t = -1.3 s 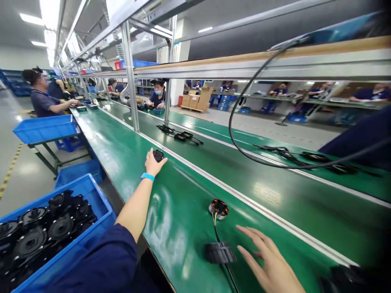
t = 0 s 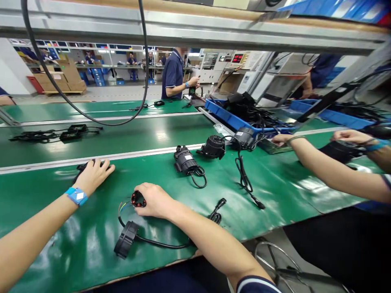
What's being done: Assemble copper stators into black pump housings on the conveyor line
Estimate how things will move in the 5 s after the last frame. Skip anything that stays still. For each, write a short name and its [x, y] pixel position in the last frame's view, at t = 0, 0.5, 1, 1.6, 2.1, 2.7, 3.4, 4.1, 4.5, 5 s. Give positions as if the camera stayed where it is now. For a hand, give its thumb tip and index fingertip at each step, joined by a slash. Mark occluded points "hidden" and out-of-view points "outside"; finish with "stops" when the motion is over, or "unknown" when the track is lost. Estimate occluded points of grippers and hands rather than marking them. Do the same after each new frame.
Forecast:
copper-wound stator: [139, 199] [149, 181] [149, 189] [139, 187] [128, 186] [108, 184] [142, 198] hidden hidden hidden
black end cap with power cord: [126, 239] [135, 228] [133, 236] [141, 226] [141, 226] [135, 202] [158, 170] [151, 185] [141, 191] [142, 196]
black pump housing: [83, 172] [142, 187] [147, 192] [150, 185] [150, 183] [116, 186] [144, 205] [148, 211] [140, 212] [141, 207]
left hand: [109, 173]/[113, 172] [152, 197]/[135, 174] [155, 204]/[140, 180] [158, 196]/[138, 170] [157, 199]/[137, 172] [127, 182]/[105, 181] [153, 207]/[144, 196] [146, 214]/[147, 201] [137, 214]/[136, 209] [138, 212]/[133, 172]
right hand: [137, 211]/[135, 192] [148, 192]/[149, 170] [152, 202]/[144, 179] [149, 194]/[143, 184] unknown

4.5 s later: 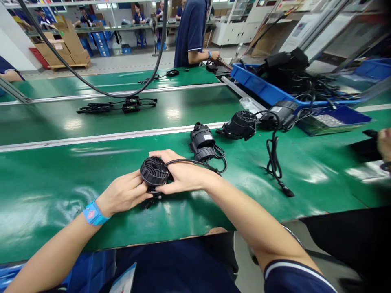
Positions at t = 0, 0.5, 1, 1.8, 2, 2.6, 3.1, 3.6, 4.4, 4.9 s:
black end cap with power cord: [154, 172] [155, 177] [159, 183] [349, 119] [302, 128] [302, 129] [311, 128] stops
black pump housing: [154, 192] [155, 187] [159, 187] [330, 133] [290, 139] [291, 139] [299, 139] stops
assembled black pump with cord: [202, 142] [202, 142] [202, 142] [202, 142] [202, 142] [202, 142] [203, 145] [200, 150] [177, 154] [173, 153]
left hand: [151, 194]/[150, 189] [152, 195]/[146, 153] [166, 192]/[171, 161] [175, 211]/[184, 192] [176, 211]/[186, 191] [178, 211]/[185, 191] [186, 141]/[206, 135] [191, 159]/[197, 142] [181, 164]/[171, 141] [178, 163]/[168, 141]
right hand: [159, 192]/[149, 159] [158, 201]/[143, 167] [162, 180]/[157, 161] [387, 118]/[366, 122] [325, 126]/[315, 130] [334, 131]/[321, 137] [194, 163]/[210, 146] [202, 159]/[208, 136] [177, 161]/[172, 139] [195, 140]/[196, 147]

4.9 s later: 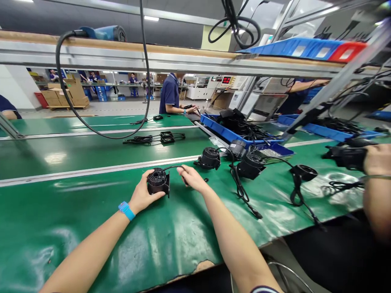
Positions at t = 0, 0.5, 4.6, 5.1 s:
right hand: [176, 170]/[178, 176] [168, 170]/[164, 172] unknown

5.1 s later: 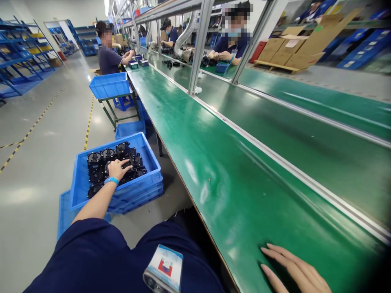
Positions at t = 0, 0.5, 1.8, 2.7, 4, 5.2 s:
left hand: [130, 166]/[127, 161] [123, 150]/[119, 150] [151, 174]/[145, 172] [148, 168]/[141, 169] [122, 146]/[118, 147] [136, 139]/[131, 136]

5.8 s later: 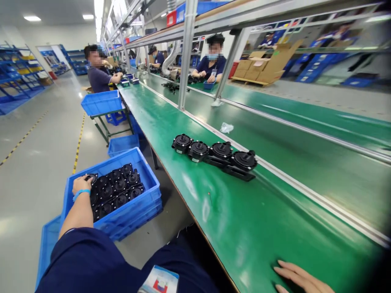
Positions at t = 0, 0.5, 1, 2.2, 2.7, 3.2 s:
black pump housing: [97, 176] [147, 163] [237, 180] stops

